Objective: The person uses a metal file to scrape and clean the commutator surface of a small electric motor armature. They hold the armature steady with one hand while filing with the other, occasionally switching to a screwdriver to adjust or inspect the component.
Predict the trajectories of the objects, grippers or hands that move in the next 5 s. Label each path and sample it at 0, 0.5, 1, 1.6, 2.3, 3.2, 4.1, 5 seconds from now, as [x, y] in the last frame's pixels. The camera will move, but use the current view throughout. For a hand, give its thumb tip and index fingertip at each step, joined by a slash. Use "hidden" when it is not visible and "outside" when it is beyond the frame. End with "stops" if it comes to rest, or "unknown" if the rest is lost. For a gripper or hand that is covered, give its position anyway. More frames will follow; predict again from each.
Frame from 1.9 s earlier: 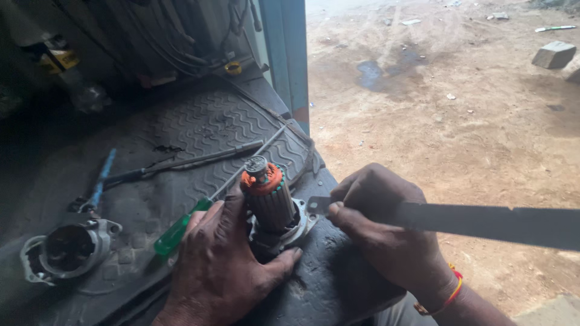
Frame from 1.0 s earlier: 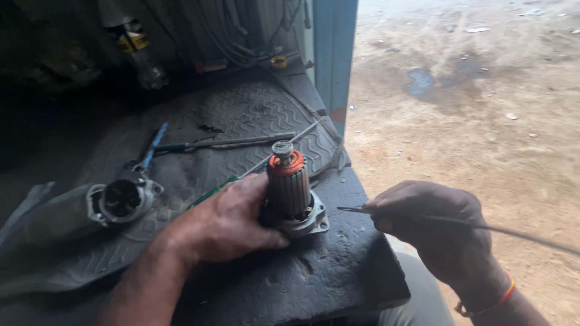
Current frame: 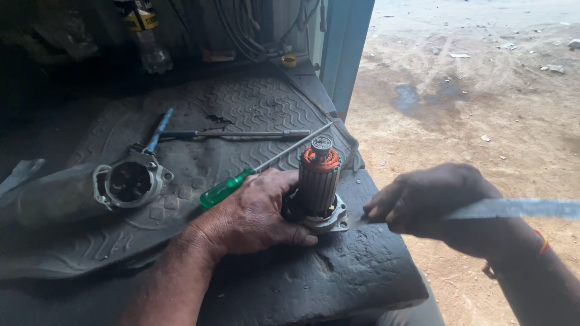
long flat hacksaw blade (file): [485, 209] [475, 208] [496, 215] [488, 230] [491, 155] [498, 150] [498, 168] [493, 168]
left hand: [316, 249]/[326, 200] [318, 250]/[324, 198] [319, 244]/[326, 204] [318, 245]/[324, 196] [320, 240]/[322, 190] [333, 236]/[316, 166] [321, 228]/[321, 175] [325, 229]/[325, 175]
right hand: [389, 227]/[394, 227] [387, 228]/[380, 221] [393, 238]/[394, 233] [373, 237]/[376, 230] [365, 188]/[366, 189] [358, 180]/[361, 179] [363, 174]/[360, 174] [361, 193]/[357, 193]

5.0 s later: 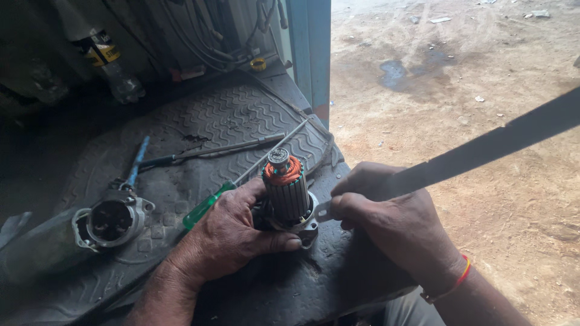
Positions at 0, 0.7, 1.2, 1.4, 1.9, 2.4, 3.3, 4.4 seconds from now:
motor armature with copper windings and metal end cap: [288, 196] [289, 196] [286, 194] [289, 193] [269, 173] [208, 108] [268, 168] [268, 169]
long flat hacksaw blade (file): [462, 158] [452, 158] [414, 165] [386, 178] [442, 179] [472, 189] [412, 111] [409, 109]
left hand: [303, 248]/[300, 187] [324, 264]/[294, 173] [307, 246]/[274, 178] [306, 241]/[270, 185] [289, 218]/[270, 161] [255, 154]/[231, 125] [283, 207]/[265, 153] [284, 213]/[267, 152]
right hand: [335, 202]/[332, 202] [336, 192]/[339, 192] [333, 191]/[334, 188] [333, 202]/[322, 203] [359, 203]/[350, 197] [373, 191]/[366, 194] [308, 157]/[306, 159] [310, 165]/[306, 167]

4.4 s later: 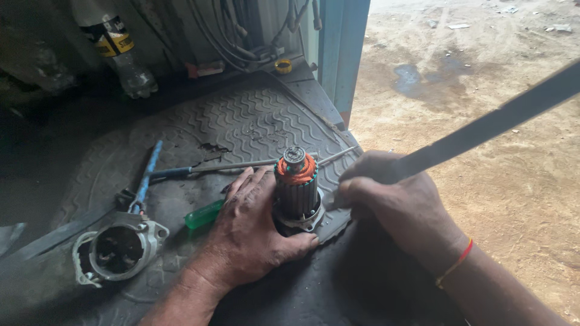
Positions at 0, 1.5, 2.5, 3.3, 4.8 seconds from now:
long flat hacksaw blade (file): [467, 138] [482, 113] [476, 120] [474, 113] [484, 113]
left hand: [313, 240]/[297, 172] [309, 237]/[292, 174] [306, 238]/[297, 172] [318, 237]/[299, 174] [296, 241]/[293, 186]

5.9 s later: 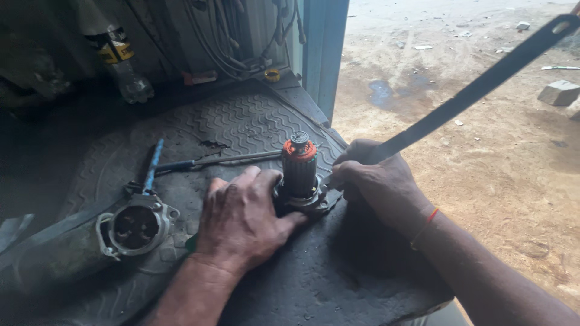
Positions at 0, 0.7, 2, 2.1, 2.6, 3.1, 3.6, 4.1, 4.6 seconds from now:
long flat hacksaw blade (file): [449, 108] [454, 108] [452, 106] [451, 104] [441, 101] [443, 106] [457, 129] [474, 137] [476, 160]
left hand: [306, 219]/[279, 175] [313, 217]/[277, 168] [299, 219]/[286, 175] [305, 219]/[286, 176] [316, 216]/[282, 182] stops
right hand: [338, 172]/[337, 172] [338, 172]/[337, 172] [339, 175]/[337, 174] [339, 175]/[337, 175] [340, 176]/[339, 178] [340, 176]/[338, 177] [353, 157]/[349, 160] [339, 166]/[336, 166] [338, 174]/[336, 178]

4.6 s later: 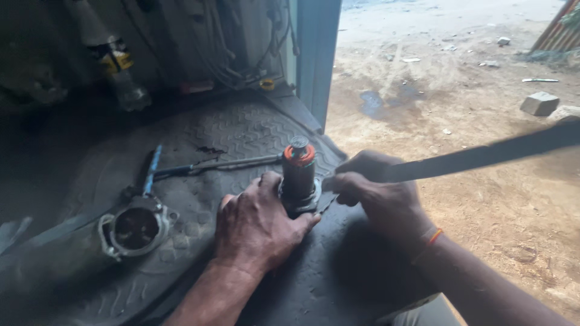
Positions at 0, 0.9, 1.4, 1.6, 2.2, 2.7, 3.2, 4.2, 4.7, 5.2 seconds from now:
motor armature with copper windings and metal end cap: [299, 177] [298, 178] [299, 177] [299, 177] [297, 177] [298, 177] [298, 179] [301, 191] [303, 186] [304, 181]
long flat hacksaw blade (file): [462, 160] [446, 165] [450, 176] [448, 175] [450, 168] [447, 167] [450, 167] [414, 193] [417, 190] [421, 186]
left hand: [319, 217]/[281, 181] [321, 216]/[287, 180] [321, 215]/[286, 176] [321, 214]/[286, 175] [318, 215]/[285, 178] [319, 213]/[286, 181] [318, 218]/[284, 181] [311, 237]/[284, 179] [316, 229]/[279, 169] [320, 221]/[289, 182]
right hand: [335, 176]/[333, 180] [327, 184]/[330, 185] [341, 184]/[337, 182] [333, 189]/[331, 185] [329, 187]/[329, 188] [330, 196]/[328, 194] [348, 181]/[335, 175] [363, 202]/[369, 189] [350, 211]/[354, 193] [338, 201]/[348, 192]

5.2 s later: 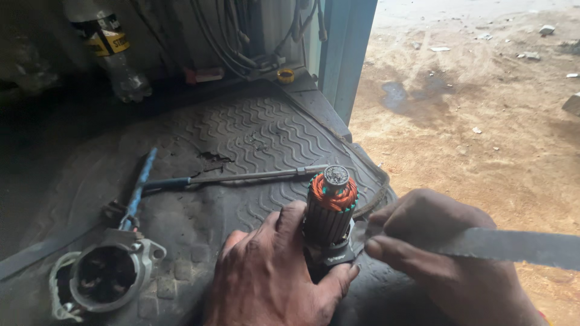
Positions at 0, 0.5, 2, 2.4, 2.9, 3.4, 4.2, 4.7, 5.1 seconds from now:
long flat hacksaw blade (file): [498, 245] [516, 244] [515, 232] [520, 230] [519, 215] [524, 211] [527, 216] [525, 212] [527, 223]
left hand: [349, 274]/[309, 214] [349, 273]/[301, 211] [345, 274]/[305, 214] [340, 271]/[300, 212] [337, 273]/[300, 206] [327, 277]/[300, 210] [327, 271]/[301, 208] [334, 266]/[298, 177] [314, 270]/[296, 180]
right hand: [374, 249]/[387, 236] [373, 247]/[388, 239] [372, 242]/[383, 239] [368, 232]/[379, 227] [370, 240]/[369, 229] [374, 238]/[371, 226] [375, 228]/[372, 218] [370, 236]/[370, 226] [384, 219]/[386, 212]

